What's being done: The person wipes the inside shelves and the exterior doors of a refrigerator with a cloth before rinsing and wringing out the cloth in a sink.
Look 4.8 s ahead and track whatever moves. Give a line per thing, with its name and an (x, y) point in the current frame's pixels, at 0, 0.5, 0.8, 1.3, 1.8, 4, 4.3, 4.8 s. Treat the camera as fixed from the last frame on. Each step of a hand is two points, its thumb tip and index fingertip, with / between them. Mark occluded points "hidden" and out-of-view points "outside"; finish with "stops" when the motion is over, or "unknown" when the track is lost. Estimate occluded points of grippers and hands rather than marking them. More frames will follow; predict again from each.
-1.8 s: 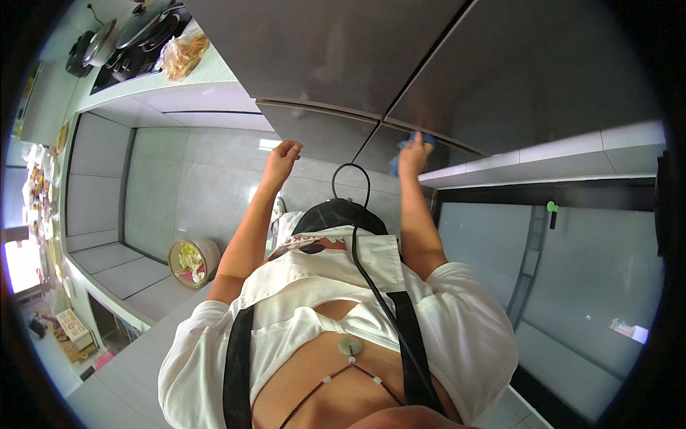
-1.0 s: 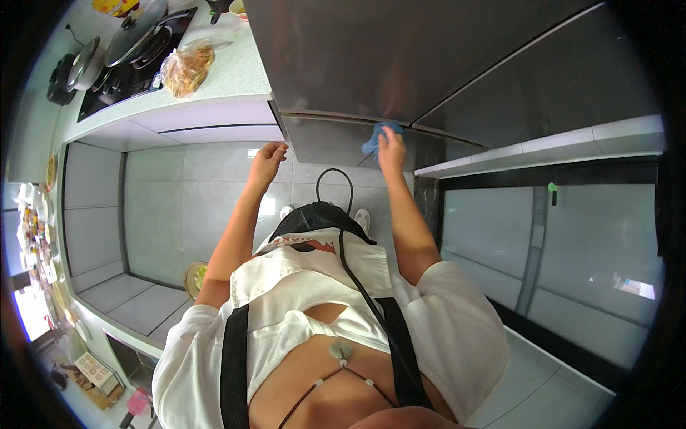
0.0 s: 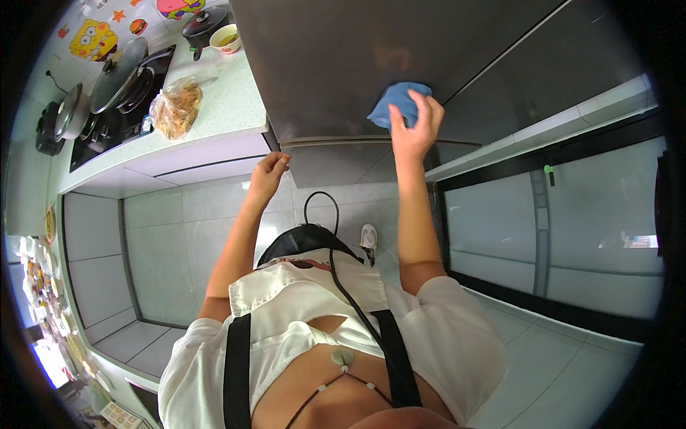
blue cloth: (396, 103) (387, 148) (377, 87) (341, 143) (348, 150) (323, 160) (355, 168) (302, 166)
left hand: (285, 159)/(289, 158) (293, 151)/(295, 152) (279, 150)/(284, 150) (259, 157)/(264, 155) (270, 163)/(275, 162) (277, 206)/(281, 205) (294, 214)/(297, 212) (293, 193)/(296, 192)
right hand: (394, 106)/(411, 95) (386, 147)/(396, 142) (369, 93)/(398, 77) (349, 138)/(361, 123) (352, 153)/(352, 137) (321, 170)/(320, 157) (361, 159)/(356, 158) (317, 149)/(318, 147)

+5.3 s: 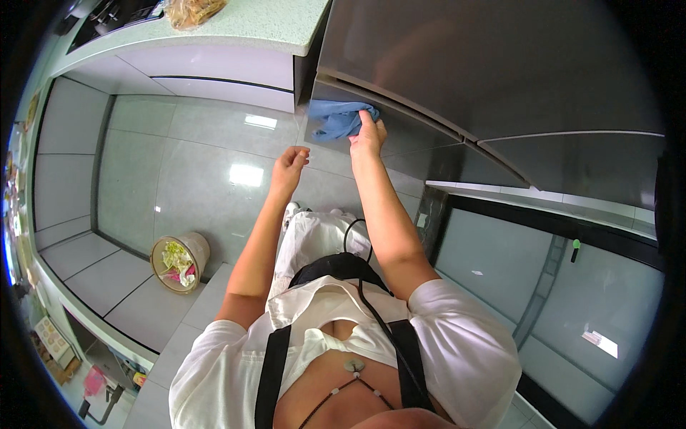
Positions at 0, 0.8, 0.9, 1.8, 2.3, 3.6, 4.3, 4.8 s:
blue cloth: (340, 118) (333, 123) (342, 129) (435, 147) (458, 161) (167, 58) (52, 129) (39, 254)
left hand: (304, 151)/(308, 150) (308, 140)/(312, 140) (309, 139)/(313, 139) (295, 141)/(301, 140) (335, 133)/(337, 132) (86, 163)/(92, 157) (51, 226)/(54, 223) (83, 309)/(84, 306)
right hand: (362, 108)/(366, 110) (357, 114)/(359, 112) (369, 120)/(371, 117) (462, 147)/(458, 138) (473, 154)/(472, 145) (159, 36)/(173, 20) (45, 121)/(47, 119) (33, 245)/(32, 253)

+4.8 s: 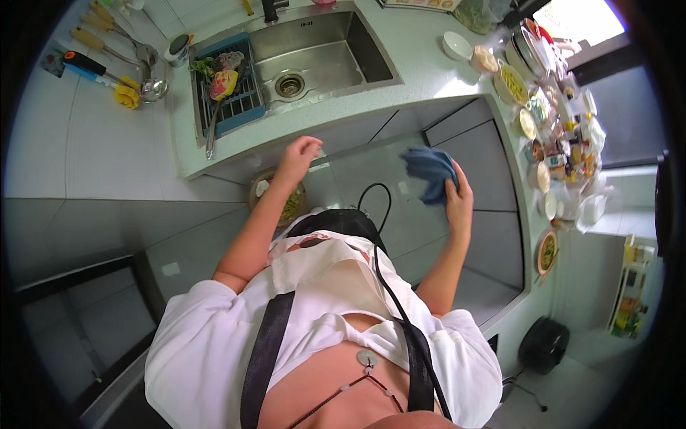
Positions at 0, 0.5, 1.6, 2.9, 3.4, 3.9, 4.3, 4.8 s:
blue cloth: (431, 171) (389, 91) (264, 129) (404, 81) (413, 78) (356, 31) (364, 40) (298, 11)
left hand: (316, 146)/(320, 145) (289, 126)/(293, 126) (223, 154)/(226, 153) (283, 99)/(285, 99) (317, 85)/(318, 86) (305, 81)/(305, 81) (302, 89)/(303, 90) (281, 87)/(282, 85)
right hand: (449, 180)/(453, 161) (410, 106)/(415, 91) (267, 128)/(271, 112) (427, 79)/(421, 68) (412, 85)/(418, 69) (362, 28)/(351, 19) (355, 26)/(341, 25) (315, 13)/(304, 7)

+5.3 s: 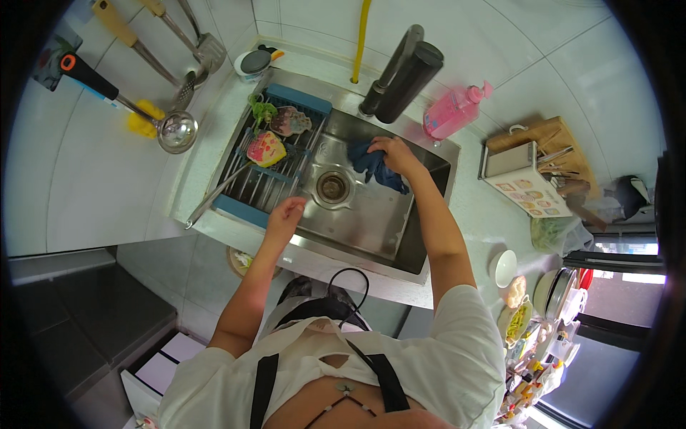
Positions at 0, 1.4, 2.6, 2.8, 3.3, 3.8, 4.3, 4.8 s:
blue cloth: (374, 164) (399, 136) (347, 164) (344, 168) (340, 168) (355, 165) (371, 165) (370, 157)
dark gray faucet: (401, 73) (401, 73) (401, 73) (398, 74) (403, 75) (418, 92) (451, 102) (441, 92)
left hand: (301, 207)/(305, 202) (299, 197)/(303, 194) (334, 157)/(341, 146) (326, 160)/(335, 149) (323, 156)/(329, 146) (339, 149)/(344, 141) (359, 146)/(362, 139) (358, 142)/(358, 134)
right hand: (388, 155)/(371, 151) (420, 135)/(420, 123) (414, 94)/(426, 87) (400, 83)/(409, 84) (417, 92)/(423, 87) (372, 104)/(394, 76) (416, 120)/(421, 93) (378, 173)/(382, 154)

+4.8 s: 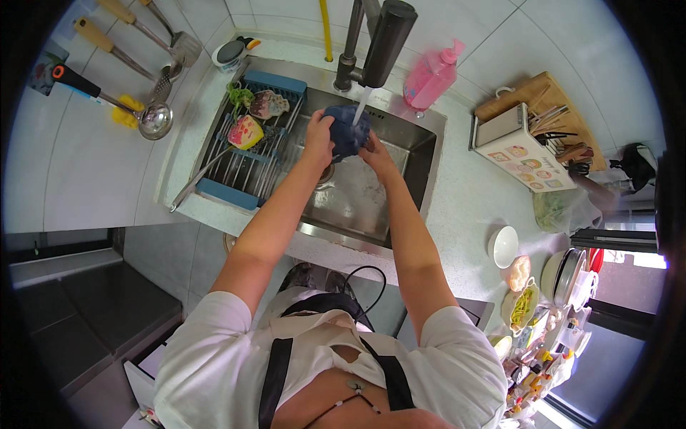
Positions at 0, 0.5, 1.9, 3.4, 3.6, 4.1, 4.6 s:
left hand: (332, 116)/(332, 108) (331, 121)/(345, 119) (313, 87)/(322, 101) (345, 101)/(349, 100) (355, 98)/(357, 94) (331, 104)/(330, 99) (322, 116)/(343, 122)
right hand: (358, 147)/(362, 128) (376, 135)/(379, 115) (366, 147)/(369, 129) (372, 148)/(380, 131) (348, 163)/(366, 124) (361, 141)/(368, 123) (375, 118)/(376, 99)

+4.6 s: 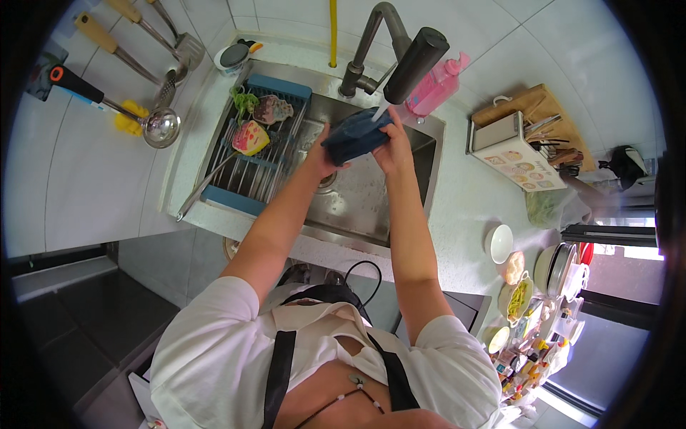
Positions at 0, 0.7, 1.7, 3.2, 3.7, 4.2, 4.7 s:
left hand: (327, 122)/(347, 128) (332, 124)/(352, 125) (343, 128)/(363, 130) (360, 112)/(367, 120) (336, 125)/(355, 123) (347, 106)/(354, 112) (361, 111)/(364, 119)
right hand: (382, 125)/(382, 107) (369, 128)/(372, 128) (383, 112)/(384, 110) (385, 108)/(386, 110) (391, 116)/(387, 112) (371, 130)/(383, 115) (375, 123)/(374, 123)

